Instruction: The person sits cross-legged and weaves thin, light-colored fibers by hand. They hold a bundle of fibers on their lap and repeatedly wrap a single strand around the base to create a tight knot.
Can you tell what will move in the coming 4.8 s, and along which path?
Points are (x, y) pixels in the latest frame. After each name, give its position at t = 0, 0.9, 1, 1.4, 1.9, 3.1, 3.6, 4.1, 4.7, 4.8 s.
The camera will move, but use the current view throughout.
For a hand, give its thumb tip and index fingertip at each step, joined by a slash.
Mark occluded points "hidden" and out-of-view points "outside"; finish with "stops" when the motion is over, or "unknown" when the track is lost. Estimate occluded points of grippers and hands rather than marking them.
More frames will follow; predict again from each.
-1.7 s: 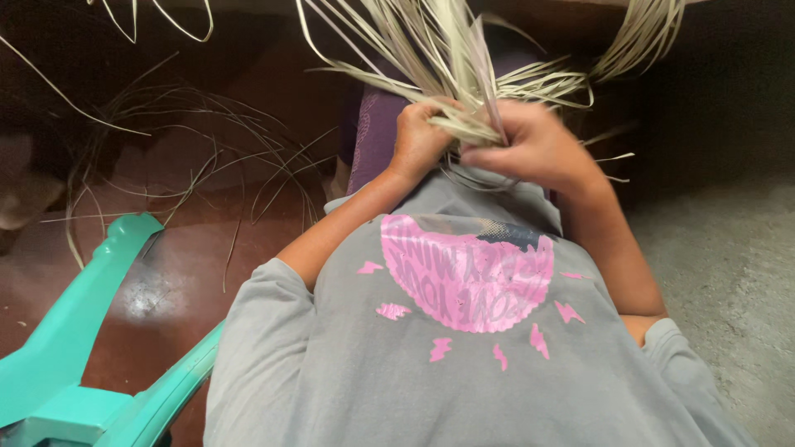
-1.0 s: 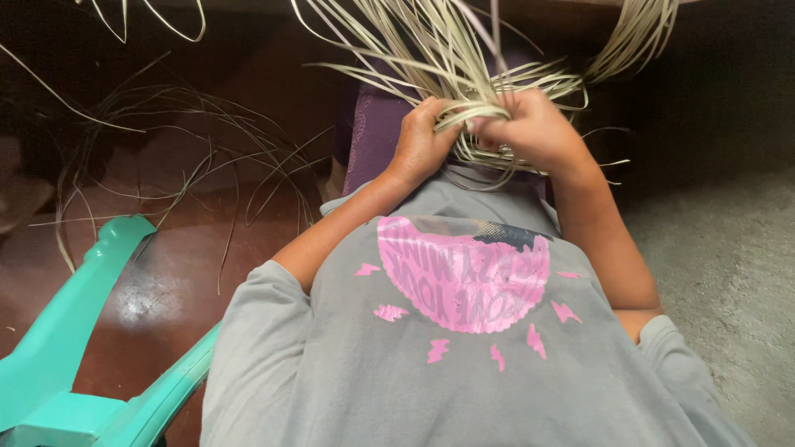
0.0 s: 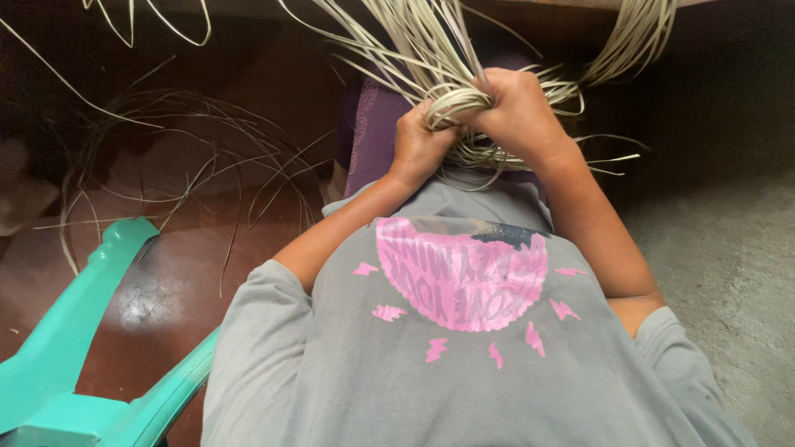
partly woven bundle of pale fibers: (462, 99) (469, 109) (468, 109) (472, 109) (470, 112) (473, 108) (470, 116) (477, 116) stops
left hand: (463, 129)/(453, 119) (462, 127)/(456, 107) (462, 126)/(456, 108) (463, 126)/(460, 109) (466, 128)/(468, 109) (466, 135)/(458, 130) (465, 132)/(460, 115) (468, 133)/(459, 119) (471, 136)/(467, 123) (470, 139)/(468, 127)
right hand: (461, 116)/(468, 114) (472, 135)/(489, 149) (469, 135)/(485, 153) (475, 131)/(498, 131) (467, 145)/(473, 149) (480, 119)/(485, 110) (479, 163)/(484, 151) (489, 146)/(491, 127) (471, 144)/(477, 146) (465, 121)/(477, 132)

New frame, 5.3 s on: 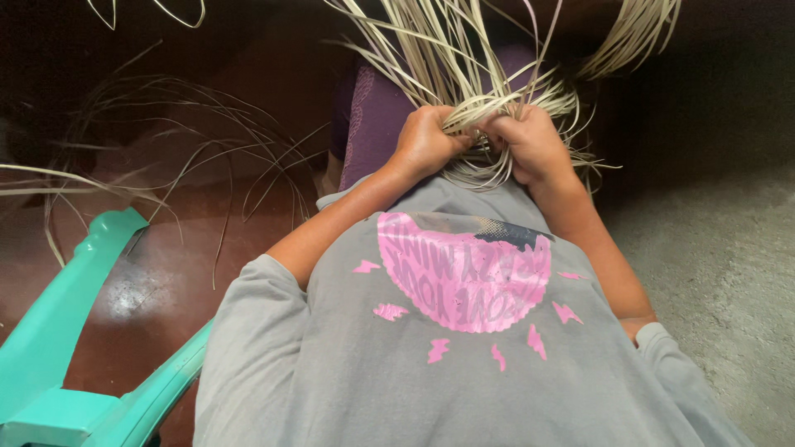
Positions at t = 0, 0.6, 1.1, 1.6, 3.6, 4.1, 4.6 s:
partly woven bundle of pale fibers: (479, 110) (480, 117) (487, 108) (488, 76) (436, 114) (461, 80) (467, 75)
left hand: (473, 142)/(468, 125) (471, 137)/(468, 131) (466, 106)/(456, 106) (466, 69)/(468, 67) (390, 7)/(406, 21) unknown
right hand: (480, 124)/(496, 139) (485, 138)/(489, 133) (532, 121)/(581, 59) (538, 103)/(536, 92) (468, 166)/(464, 165) (479, 133)/(476, 134) (476, 135)/(474, 121)

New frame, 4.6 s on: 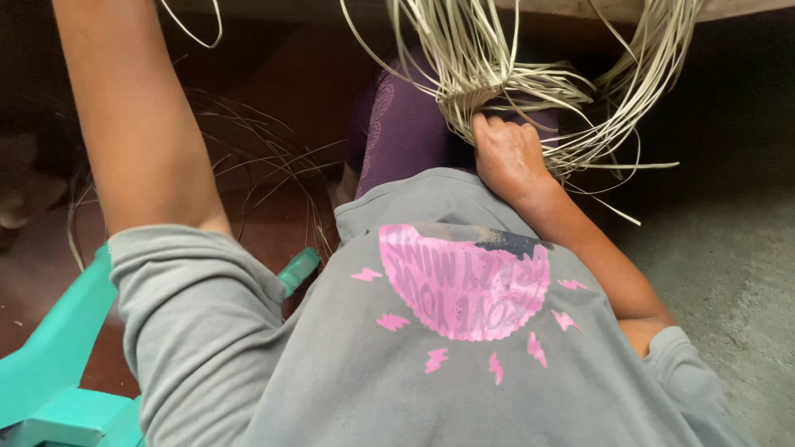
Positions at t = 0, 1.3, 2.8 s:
right hand: (483, 143)/(481, 129) (466, 123)/(475, 114) (466, 132)/(481, 137)

